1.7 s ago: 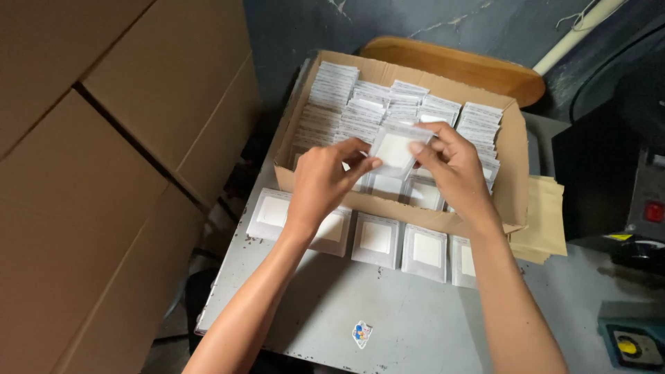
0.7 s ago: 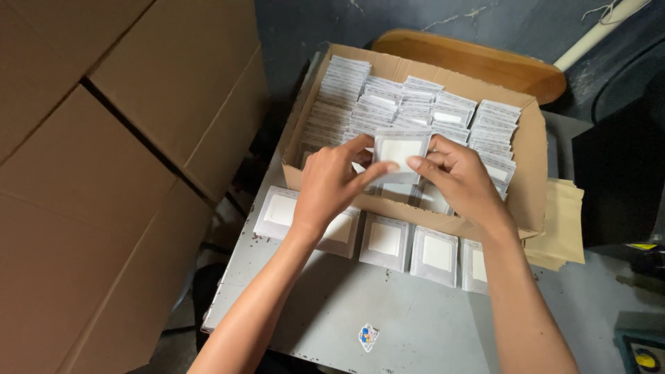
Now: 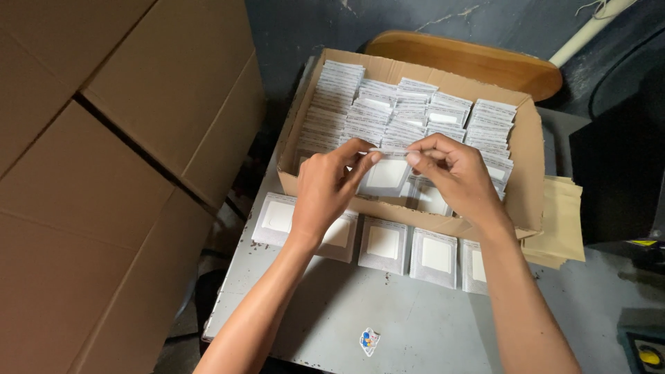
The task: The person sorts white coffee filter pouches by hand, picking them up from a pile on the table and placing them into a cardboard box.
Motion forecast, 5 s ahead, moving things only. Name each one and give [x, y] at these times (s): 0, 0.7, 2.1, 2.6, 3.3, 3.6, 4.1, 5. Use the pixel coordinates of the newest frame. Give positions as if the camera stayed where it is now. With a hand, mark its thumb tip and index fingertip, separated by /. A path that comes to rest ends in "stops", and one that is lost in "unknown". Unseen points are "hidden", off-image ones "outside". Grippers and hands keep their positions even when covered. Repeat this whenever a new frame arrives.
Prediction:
white filter pouch in translucent sleeve: [387, 172] [383, 175] [395, 149] [392, 148] [394, 153] [398, 152] [395, 151] [393, 177]
left hand: [377, 156]/[374, 160] [370, 152]/[372, 157] [381, 154]/[380, 153] [392, 181]/[375, 158] [389, 177]/[377, 158] [396, 188]/[377, 154] [386, 173]/[377, 158] [384, 160]/[387, 163]
right hand: [410, 156]/[405, 153] [413, 173]/[394, 169] [394, 180]/[400, 167] [401, 175]/[405, 163] [408, 170]/[410, 157] [400, 183]/[405, 156] [402, 178]/[404, 156] [411, 165]/[405, 162]

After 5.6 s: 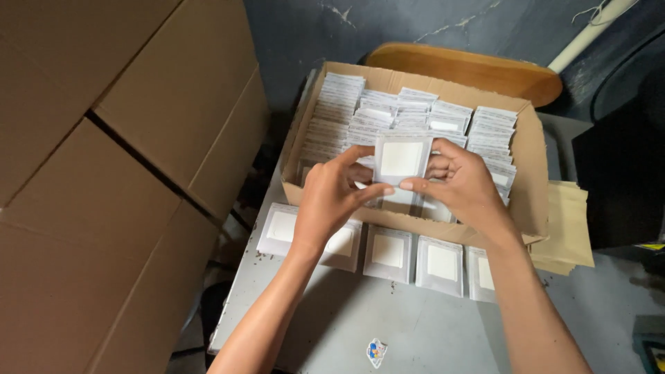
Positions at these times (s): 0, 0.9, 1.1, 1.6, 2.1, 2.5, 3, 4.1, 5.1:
white filter pouch in translucent sleeve: [401, 160] [398, 164] [398, 171] [392, 166] [350, 237] [336, 254] [330, 255] [329, 253] [350, 253]
left hand: [390, 189]/[379, 158] [375, 170]/[374, 171] [378, 179]/[371, 174] [362, 173]/[361, 173] [324, 248]/[315, 230] [309, 259]/[314, 235] [300, 252]/[308, 234] [311, 244]/[315, 234] [385, 170]/[385, 161]
right hand: [401, 188]/[406, 154] [419, 169]/[422, 188] [409, 174]/[420, 187] [416, 169]/[423, 167] [374, 248]/[372, 244] [360, 268]/[355, 262] [355, 263]/[350, 258] [338, 284]/[331, 259] [475, 194]/[462, 180]

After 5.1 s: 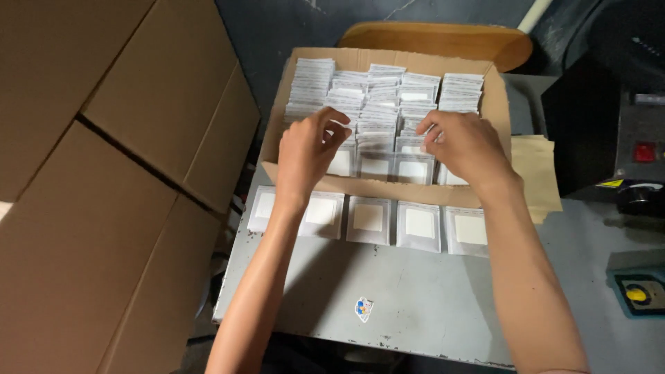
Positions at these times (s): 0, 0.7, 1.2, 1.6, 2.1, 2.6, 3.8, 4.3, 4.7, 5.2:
white filter pouch in translucent sleeve: [412, 170] [412, 170] [410, 171] [383, 147] [358, 122] [359, 124] [361, 141] [364, 153] [360, 148] [357, 150]
left hand: [348, 134]/[347, 125] [352, 146]/[355, 138] [353, 152]/[351, 144] [362, 132]/[350, 120] [361, 143]/[344, 119] [354, 145]/[337, 109] [353, 137]/[344, 130] [355, 136]/[353, 139] [341, 126]/[347, 133] [343, 124]/[347, 130]
right hand: [434, 147]/[423, 136] [419, 175]/[422, 160] [423, 168]/[428, 166] [394, 127]/[400, 119] [357, 148]/[363, 127] [359, 150]/[360, 140] [363, 135]/[361, 133] [368, 136]/[366, 131] [373, 125]/[369, 123] [370, 130]/[370, 125]

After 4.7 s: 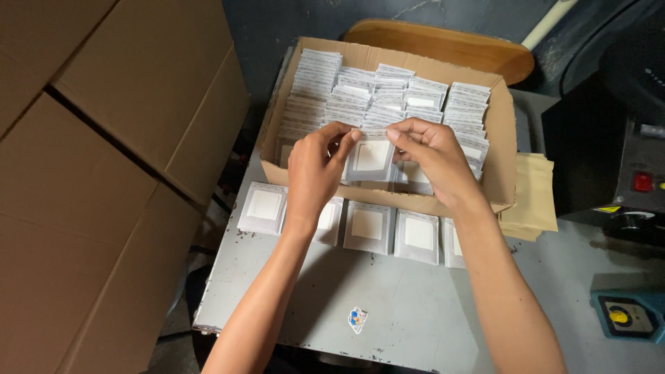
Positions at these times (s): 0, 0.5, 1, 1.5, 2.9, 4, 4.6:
white filter pouch in translucent sleeve: [371, 156] [368, 158] [375, 133] [377, 144] [367, 123] [371, 145] [368, 152]
left hand: [356, 131]/[360, 139] [359, 130]/[361, 136] [369, 141]/[354, 125] [356, 124]/[365, 137] [370, 159]/[349, 119] [353, 139]/[340, 107] [348, 134]/[332, 105]
right hand: [388, 133]/[382, 130] [384, 138]/[384, 132] [397, 127]/[400, 115] [381, 145]/[382, 130] [370, 157]/[374, 131] [380, 146]/[387, 107] [377, 152]/[384, 110]

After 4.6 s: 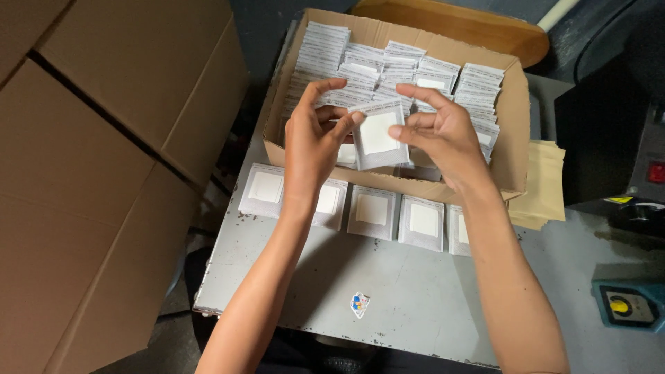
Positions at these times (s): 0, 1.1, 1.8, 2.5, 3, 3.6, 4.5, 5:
white filter pouch in translucent sleeve: [379, 134] [383, 128] [396, 111] [413, 186] [377, 214] [373, 218] [375, 213] [373, 212]
left hand: [359, 114]/[343, 83] [378, 143]/[361, 92] [378, 136]/[359, 92] [377, 136]/[367, 124] [377, 181]/[368, 184] [363, 189]/[359, 190] [351, 208]/[356, 203] [352, 208]/[357, 197]
right hand: [388, 135]/[398, 90] [397, 110]/[389, 89] [403, 113]/[411, 74] [427, 194]/[433, 178] [389, 222]/[386, 203] [371, 247]/[375, 217] [384, 242]/[386, 224] [383, 241]/[384, 223]

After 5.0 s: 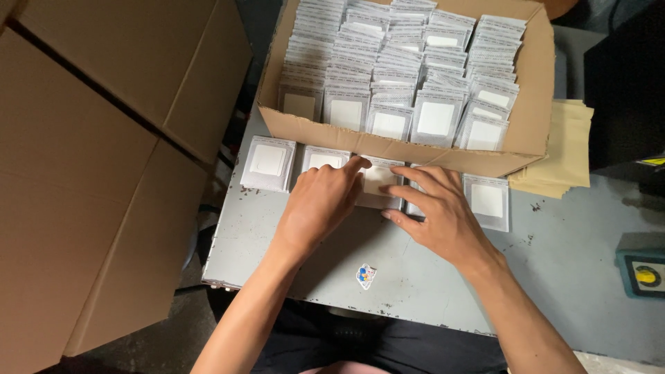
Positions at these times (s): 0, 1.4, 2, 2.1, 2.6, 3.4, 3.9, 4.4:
white filter pouch in translucent sleeve: [435, 117] [435, 117] [438, 117] [445, 102] [408, 88] [396, 97] [404, 86] [395, 85]
left hand: [356, 178]/[360, 167] [397, 86]/[407, 78] [403, 92]/[409, 73] [421, 84]/[412, 48] [405, 66]/[396, 63] [390, 69]/[383, 86] [405, 80]/[386, 87] [358, 45]/[378, 60]
right hand: [388, 212]/[389, 193] [451, 120]/[446, 92] [454, 102]/[449, 93] [454, 89]/[446, 79] [419, 82]/[423, 77] [421, 67]/[415, 71] [435, 64]/[426, 65] [421, 75]/[421, 78]

